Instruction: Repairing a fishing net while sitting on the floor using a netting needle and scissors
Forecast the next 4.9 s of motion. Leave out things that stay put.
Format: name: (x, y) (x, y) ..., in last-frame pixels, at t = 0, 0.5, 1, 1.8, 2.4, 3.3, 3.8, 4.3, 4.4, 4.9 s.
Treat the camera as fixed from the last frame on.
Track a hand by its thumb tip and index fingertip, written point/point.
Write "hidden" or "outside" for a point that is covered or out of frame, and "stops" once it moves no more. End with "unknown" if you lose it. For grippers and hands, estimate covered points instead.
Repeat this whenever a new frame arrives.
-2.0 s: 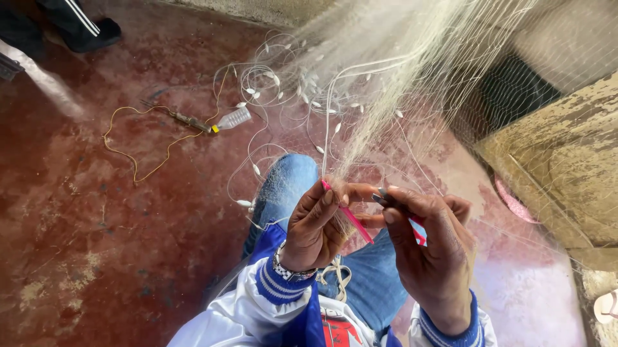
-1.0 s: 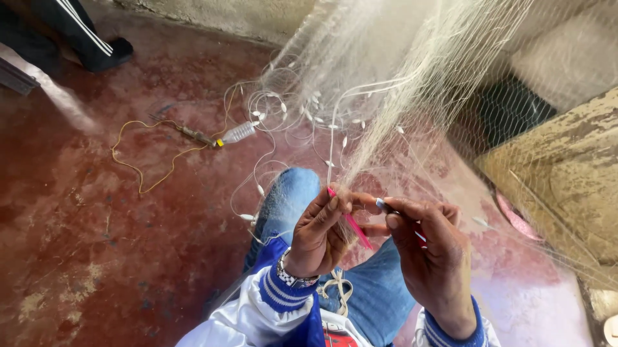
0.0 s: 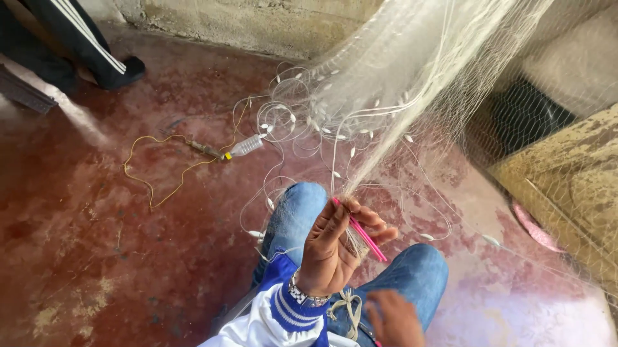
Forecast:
white fishing net: (410, 111) (445, 126) (427, 123) (447, 124) (422, 115) (502, 146) (515, 152) (460, 124) (451, 121) (436, 123)
pink netting needle: (361, 231) (383, 261) (421, 240) (536, 334) (520, 337) (495, 335) (500, 344) (500, 335) (496, 337) (490, 326)
left hand: (347, 211)/(359, 210) (370, 240)/(386, 236) (359, 226)/(369, 218) (397, 211)/(405, 203) (385, 178)/(395, 193) (417, 216)/(403, 194) (408, 242)/(421, 251) (371, 226)/(378, 229) (362, 216)/(369, 218) (365, 216)/(370, 220)
right hand: (370, 307)/(369, 297) (386, 277)/(384, 262) (405, 243)/(390, 235) (510, 326)/(499, 324) (492, 329)/(491, 320) (472, 326)/(474, 315) (472, 327)/(483, 316) (475, 325)/(477, 314) (471, 327)/(474, 315) (470, 317)/(467, 306)

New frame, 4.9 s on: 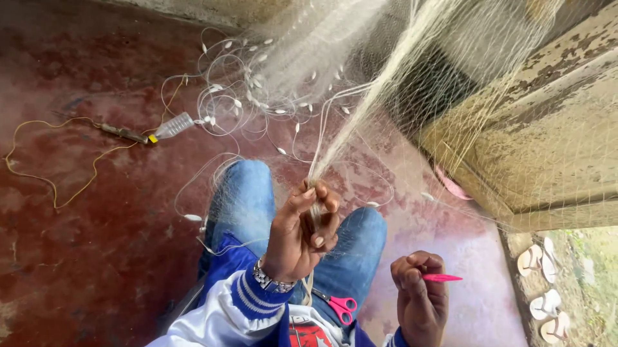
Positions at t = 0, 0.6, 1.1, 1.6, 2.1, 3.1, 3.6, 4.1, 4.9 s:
white fishing net: (377, 92) (372, 115) (383, 127) (378, 125) (373, 126) (376, 123) (377, 117) (383, 121) (373, 120)
pink netting needle: (431, 278) (392, 248) (387, 235) (520, 293) (573, 315) (428, 232) (397, 201) (382, 230) (413, 230)
left hand: (315, 194)/(320, 197) (336, 218)/(332, 211) (360, 231)/(347, 221) (353, 224)/(344, 215) (348, 217)/(339, 211) (345, 227)/(337, 221) (334, 230)/(327, 230) (336, 231)/(330, 230) (345, 221)/(341, 214)
right hand: (414, 273)/(411, 264) (396, 255)/(400, 248) (392, 250)/(404, 244) (520, 302)/(517, 289) (584, 332)/(575, 323) (397, 224)/(395, 216) (383, 207)/(377, 202) (372, 227)/(368, 215) (398, 233)/(390, 227)

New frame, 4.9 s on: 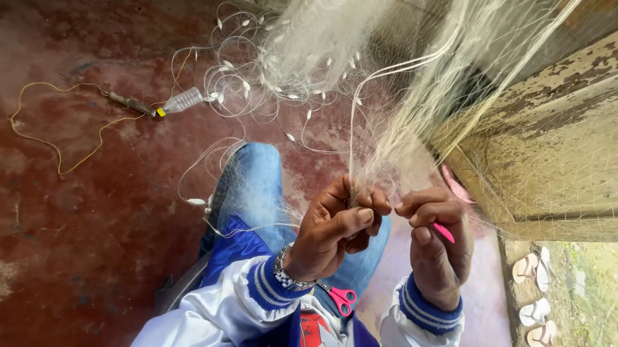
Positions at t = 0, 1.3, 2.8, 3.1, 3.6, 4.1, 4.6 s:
white fishing net: (410, 111) (402, 111) (387, 103) (407, 108) (400, 106) (418, 112) (412, 109)
pink netting needle: (440, 229) (428, 229) (380, 260) (408, 233) (506, 328) (386, 312) (448, 285)
left hand: (369, 214)/(364, 206) (379, 220)/(365, 207) (370, 206)/(350, 206) (381, 221)/(365, 214) (374, 216)/(356, 212) (384, 228)/(365, 222) (374, 220)/(378, 206)
right hand: (425, 232)/(415, 224) (412, 227)/(405, 220) (388, 267)/(369, 261) (408, 244)/(407, 228) (472, 310)/(481, 302) (379, 307)/(373, 285) (428, 276)/(418, 269)

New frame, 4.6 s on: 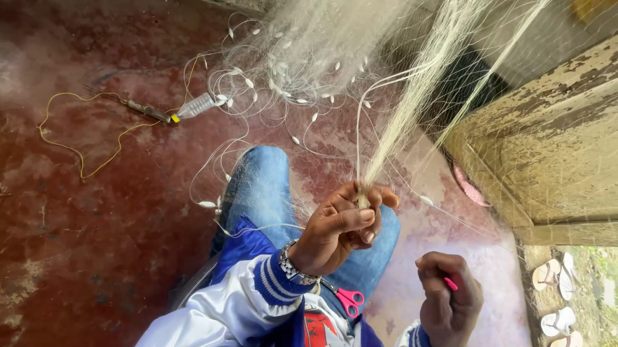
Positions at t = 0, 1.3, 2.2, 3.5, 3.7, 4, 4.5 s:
white fishing net: (408, 106) (408, 100) (354, 84) (343, 49) (347, 60) (373, 68) (339, 64)
pink netting needle: (450, 283) (396, 211) hidden (334, 158) (350, 173) (399, 193) (463, 240)
left hand: (372, 216)/(377, 203) (377, 219)/(366, 210) (321, 197)/(317, 189) (296, 182)/(295, 187) (312, 186)/(310, 184) (325, 182)/(329, 185) (289, 173)/(301, 186)
right hand: (430, 274)/(420, 267) (404, 211)/(404, 206) (454, 319)/(446, 307) (338, 168)/(330, 161) (357, 185)/(369, 160) (400, 197)/(392, 183) (486, 263)/(471, 248)

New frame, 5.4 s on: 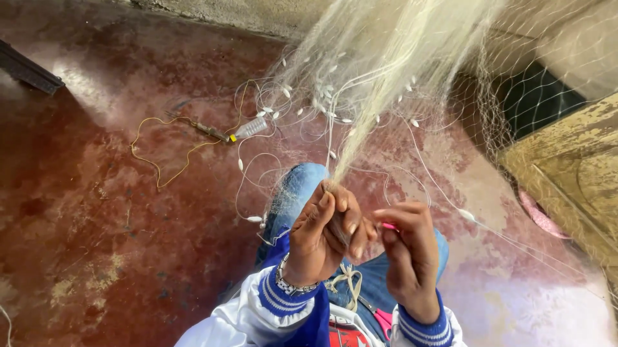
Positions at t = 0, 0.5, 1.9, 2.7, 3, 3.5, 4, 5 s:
white fishing net: (381, 96) (381, 95) (399, 106) (423, 110) (391, 103) (412, 109) (289, 52) (375, 86)
pink netting needle: (389, 227) (450, 237) hidden (365, 231) (534, 295) (449, 247) (380, 207) (416, 259)
left hand: (331, 198)/(343, 208) (333, 196)/(342, 206) (361, 207)/(350, 202) (369, 214)/(364, 216) (347, 198)/(342, 197) (358, 207)/(369, 204) (243, 192)/(256, 207) (343, 180)/(328, 174)
right hand: (389, 232)/(381, 214) (473, 244)/(456, 240) outside (377, 239)/(376, 215) (575, 343)/(571, 316) (445, 338)/(417, 322) (386, 200)/(373, 200) (395, 252)/(394, 248)

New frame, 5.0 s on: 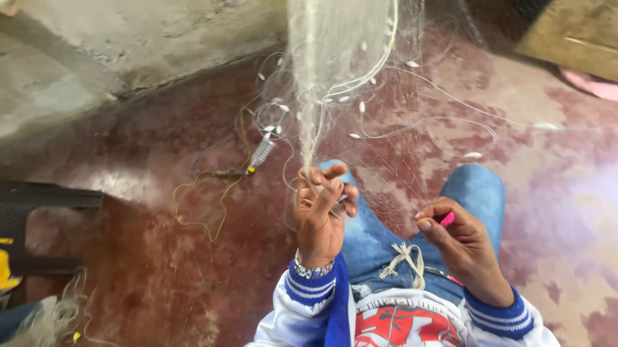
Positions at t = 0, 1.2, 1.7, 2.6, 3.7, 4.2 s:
white fishing net: (319, 82) (305, 100) (307, 103) (304, 110) (298, 106) (308, 101)
pink netting needle: (446, 220) (439, 230) (366, 205) (364, 230) outside (499, 343)
left hand: (334, 182)/(319, 183) (343, 205)/(328, 209) (343, 222)/(331, 220) (336, 234)/(324, 225) (332, 220)/(322, 217) (347, 224)/(331, 230)
right hand: (423, 222)/(420, 218) (442, 234)/(438, 222) (381, 201)/(372, 193) (375, 242)/(366, 235) (471, 346)/(457, 336) (485, 323)/(484, 310)

